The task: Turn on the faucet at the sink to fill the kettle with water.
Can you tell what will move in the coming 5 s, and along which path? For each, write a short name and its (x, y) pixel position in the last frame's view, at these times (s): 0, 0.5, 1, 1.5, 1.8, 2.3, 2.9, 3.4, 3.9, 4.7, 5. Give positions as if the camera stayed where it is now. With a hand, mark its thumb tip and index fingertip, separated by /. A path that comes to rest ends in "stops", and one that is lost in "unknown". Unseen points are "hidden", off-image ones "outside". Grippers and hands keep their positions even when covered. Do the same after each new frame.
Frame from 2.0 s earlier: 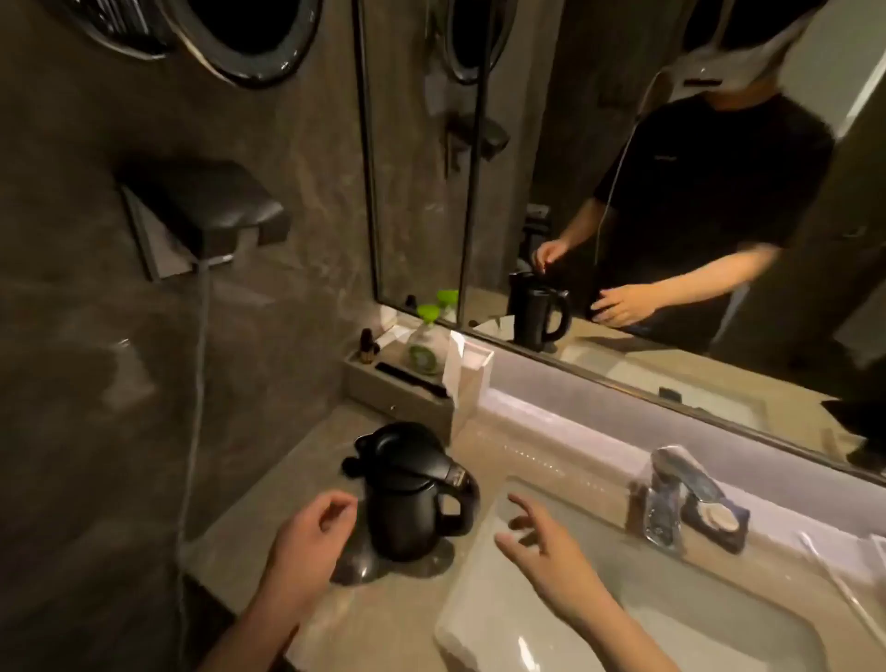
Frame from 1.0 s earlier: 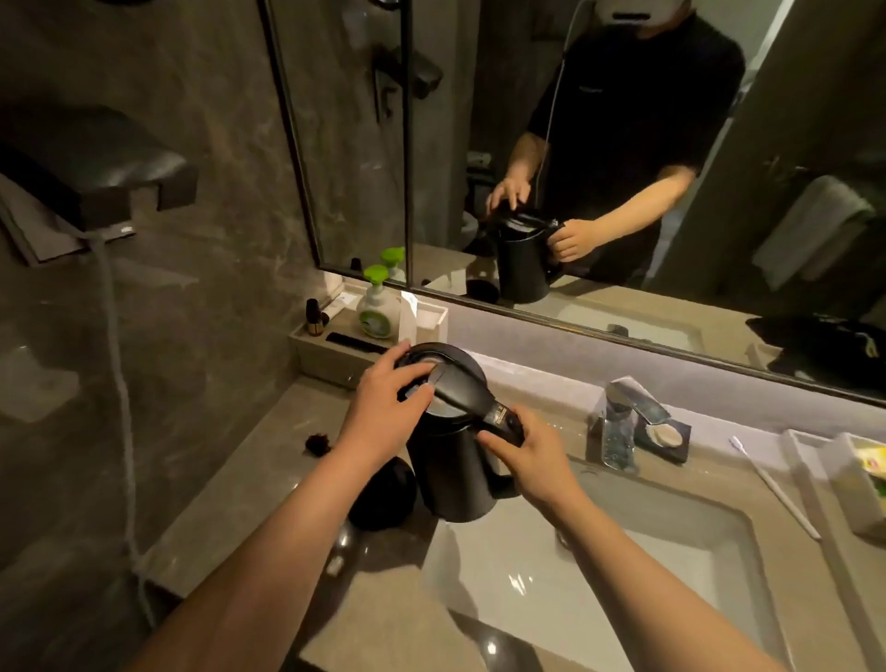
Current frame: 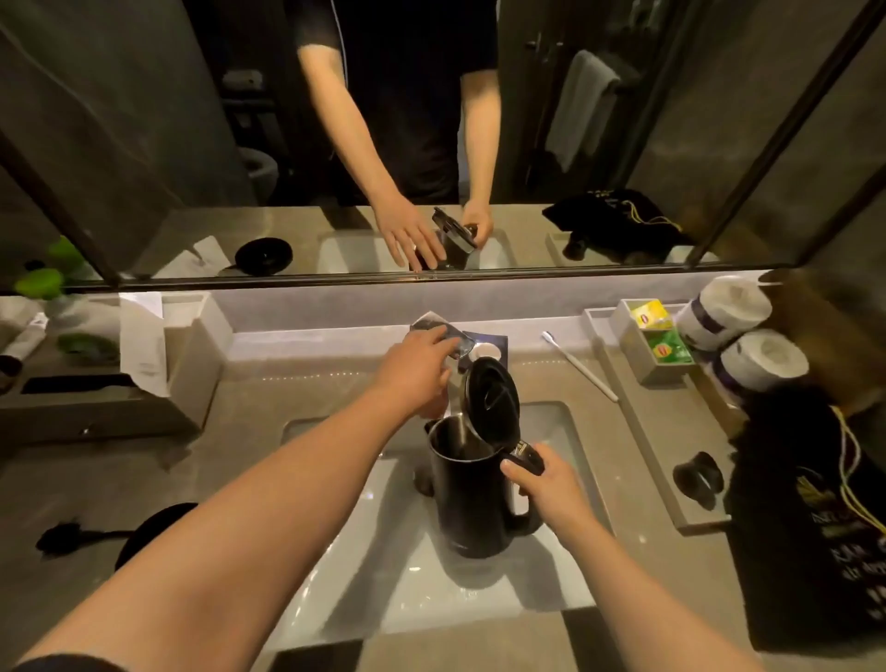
black electric kettle: (475, 478) (461, 464) (455, 463) stops
left hand: (449, 366)/(457, 339) (450, 357)/(458, 336) (442, 348)/(449, 337) (434, 357)/(443, 327) (425, 363)/(441, 323) (422, 364)/(440, 322) (426, 367)/(441, 323) stops
right hand: (504, 463)/(508, 459) (490, 448)/(496, 445) (483, 446)/(488, 439) stops

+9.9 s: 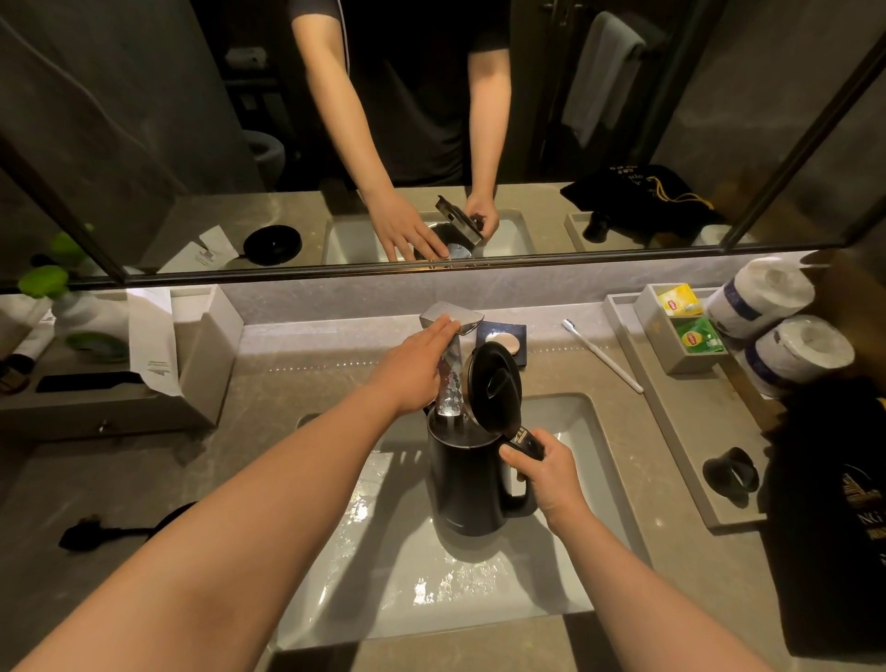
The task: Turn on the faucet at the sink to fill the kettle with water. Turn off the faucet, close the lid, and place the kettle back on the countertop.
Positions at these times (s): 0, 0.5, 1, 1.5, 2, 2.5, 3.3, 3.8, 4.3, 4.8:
black electric kettle: (473, 464) (473, 465) (472, 466) (472, 467) (469, 465) (508, 489) (544, 486) (376, 496) (113, 551) (95, 561)
left hand: (436, 368)/(455, 316) (432, 368)/(455, 316) (434, 362)/(454, 314) (437, 358)/(457, 315) (430, 368)/(467, 331) (506, 387)/(510, 357) (497, 407)/(507, 381) (293, 430)/(311, 419) (9, 536)/(12, 517) outside
right hand: (500, 449)/(507, 446) (499, 451)/(506, 447) (499, 451)/(506, 447) (499, 454)/(507, 451) (499, 454)/(504, 451) (538, 484)/(545, 480) (602, 471)/(608, 466) (430, 480)/(440, 454) (188, 513)/(192, 496) (161, 521)/(170, 502)

